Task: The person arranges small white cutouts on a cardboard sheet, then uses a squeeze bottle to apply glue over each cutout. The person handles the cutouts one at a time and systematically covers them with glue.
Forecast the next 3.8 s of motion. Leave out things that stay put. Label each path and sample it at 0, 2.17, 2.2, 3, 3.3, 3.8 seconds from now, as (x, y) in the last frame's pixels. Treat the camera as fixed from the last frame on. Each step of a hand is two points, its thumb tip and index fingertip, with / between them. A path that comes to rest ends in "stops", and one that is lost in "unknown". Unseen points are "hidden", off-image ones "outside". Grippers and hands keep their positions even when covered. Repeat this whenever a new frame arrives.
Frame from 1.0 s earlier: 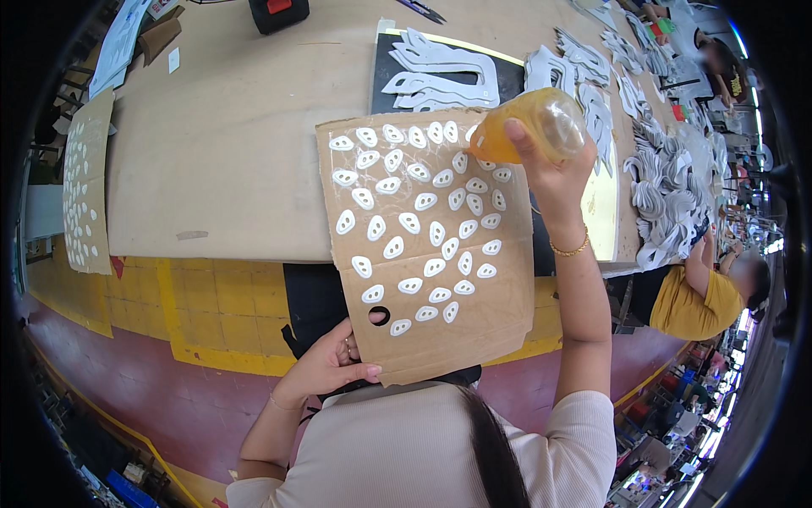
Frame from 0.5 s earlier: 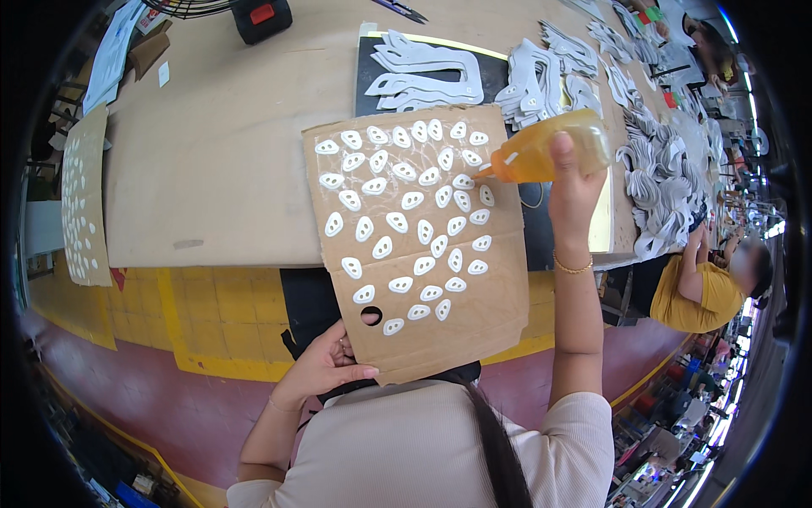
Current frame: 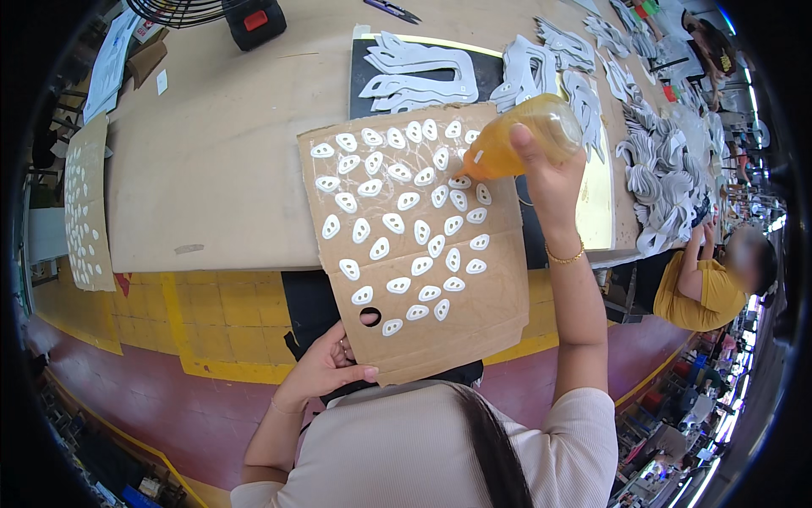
squeeze bottle of amber glue: (524, 138) (525, 165) (524, 165) (502, 169) (537, 167) (529, 156)
right hand: (510, 130)/(517, 120) (517, 161)/(523, 150) (516, 161)/(522, 150) (468, 178)/(491, 163) (516, 163)/(529, 149) (511, 151)/(523, 139)

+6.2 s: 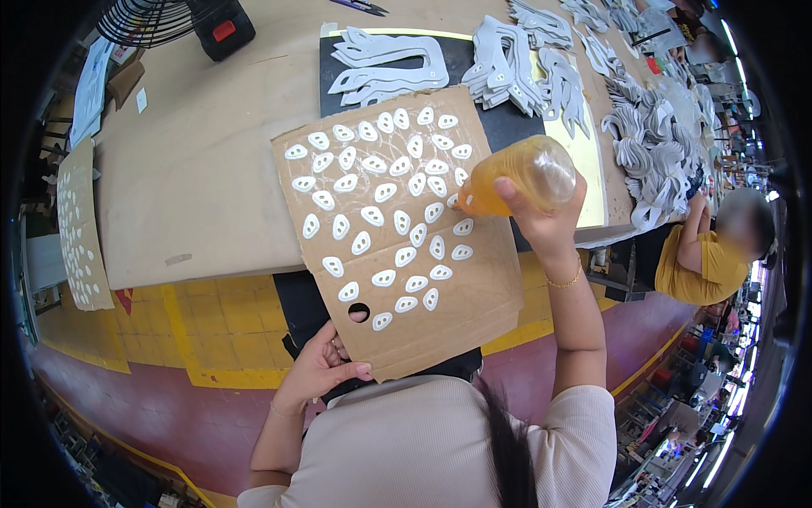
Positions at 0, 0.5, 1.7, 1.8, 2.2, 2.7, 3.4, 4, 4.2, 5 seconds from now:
squeeze bottle of amber glue: (518, 178) (534, 174) (492, 176) (492, 182) (506, 182) (493, 163) (476, 187) (456, 205) (455, 193) (449, 174)
right hand: (489, 182)/(510, 162) (511, 173)/(531, 157) (465, 180)/(483, 158) (461, 189)/(480, 168) (476, 189)/(497, 169) (489, 154)/(491, 139) (450, 192)/(471, 170) (412, 226)/(440, 189) (412, 210)/(442, 174) (416, 187)/(437, 153)

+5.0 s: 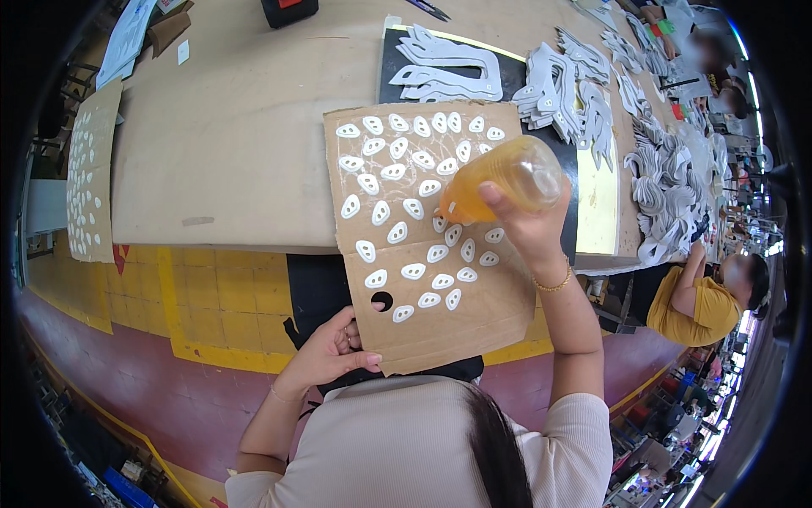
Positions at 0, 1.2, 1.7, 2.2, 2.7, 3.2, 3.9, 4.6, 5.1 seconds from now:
squeeze bottle of amber glue: (502, 182) (474, 190) (483, 175) (466, 201) (437, 214) (438, 210) (403, 240) (452, 220) (418, 233)
right hand: (472, 188)/(492, 161) (439, 203)/(463, 177) (451, 183)/(473, 162) (455, 202)/(462, 172) (408, 233)/(427, 195) (409, 230)/(434, 185) (367, 266)/(375, 215) (442, 224)/(453, 187) (391, 255)/(407, 213)

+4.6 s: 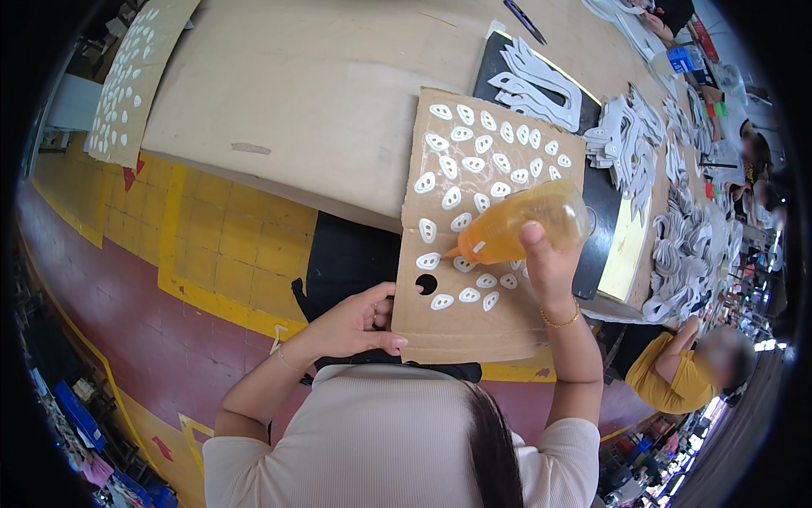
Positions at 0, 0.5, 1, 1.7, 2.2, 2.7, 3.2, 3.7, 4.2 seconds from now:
squeeze bottle of amber glue: (523, 225) (495, 227) (497, 270) (560, 237) (543, 245) (525, 268) (543, 267) (575, 247) (561, 241)
right hand: (517, 225)/(528, 195) (465, 239)/(487, 205) (452, 293)/(478, 239) (550, 244)/(566, 207) (521, 251)/(543, 223) (483, 280)/(514, 249) (504, 279)/(535, 240) (577, 247)/(589, 223) (546, 242)/(565, 221)

